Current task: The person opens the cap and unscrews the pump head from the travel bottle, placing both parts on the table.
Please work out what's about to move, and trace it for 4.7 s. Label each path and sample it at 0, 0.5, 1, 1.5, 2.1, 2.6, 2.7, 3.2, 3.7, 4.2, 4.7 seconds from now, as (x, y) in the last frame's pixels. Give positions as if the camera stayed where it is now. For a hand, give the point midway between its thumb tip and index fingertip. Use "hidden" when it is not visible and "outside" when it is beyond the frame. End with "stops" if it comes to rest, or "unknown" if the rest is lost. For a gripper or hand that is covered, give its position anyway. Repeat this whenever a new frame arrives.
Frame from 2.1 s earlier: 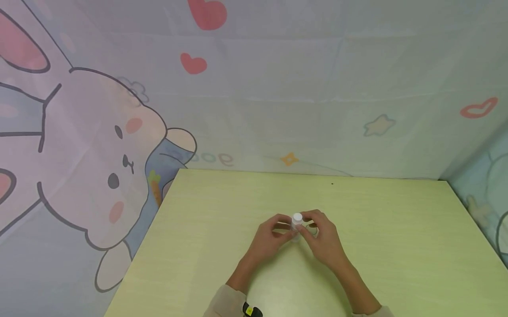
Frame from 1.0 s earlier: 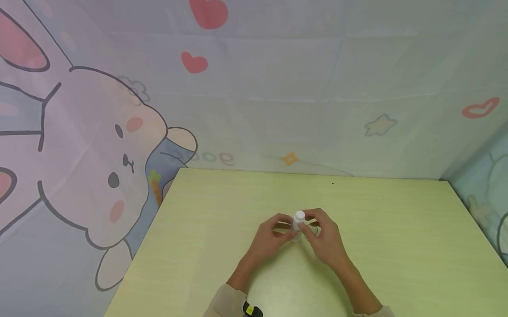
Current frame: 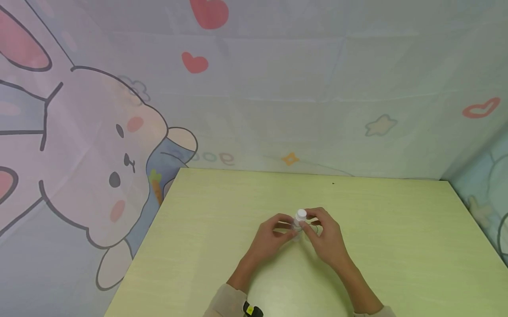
white pump head: (301, 217) (302, 215) (303, 216) (303, 215) (304, 214) (305, 213) (306, 213) (307, 213) (308, 212) stops
right hand: (296, 215) (297, 214) (298, 214) (298, 213) (299, 212) (301, 211) (301, 211) (301, 211) (303, 210) (305, 209) (307, 209)

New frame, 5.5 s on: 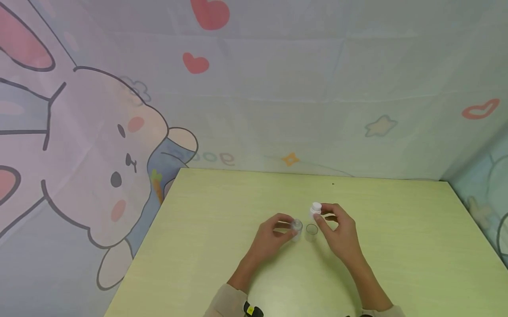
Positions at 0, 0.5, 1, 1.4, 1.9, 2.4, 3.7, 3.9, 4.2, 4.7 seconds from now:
white pump head: (315, 210) (318, 210) (319, 210) (320, 210) (322, 210) (323, 211) (326, 211) stops
right hand: (311, 208) (313, 207) (315, 207) (316, 207) (317, 208) (318, 208) stops

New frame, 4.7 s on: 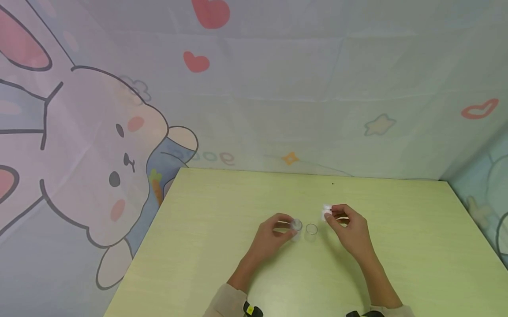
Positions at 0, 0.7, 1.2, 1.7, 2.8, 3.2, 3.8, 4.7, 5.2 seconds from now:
white pump head: (327, 212) (327, 213) (327, 214) (327, 215) (327, 217) (327, 219) (326, 223) (325, 225) (324, 228)
right hand: (321, 209) (322, 210) (322, 210) (322, 210) (323, 213) (322, 214) (321, 218) (321, 220) (321, 223)

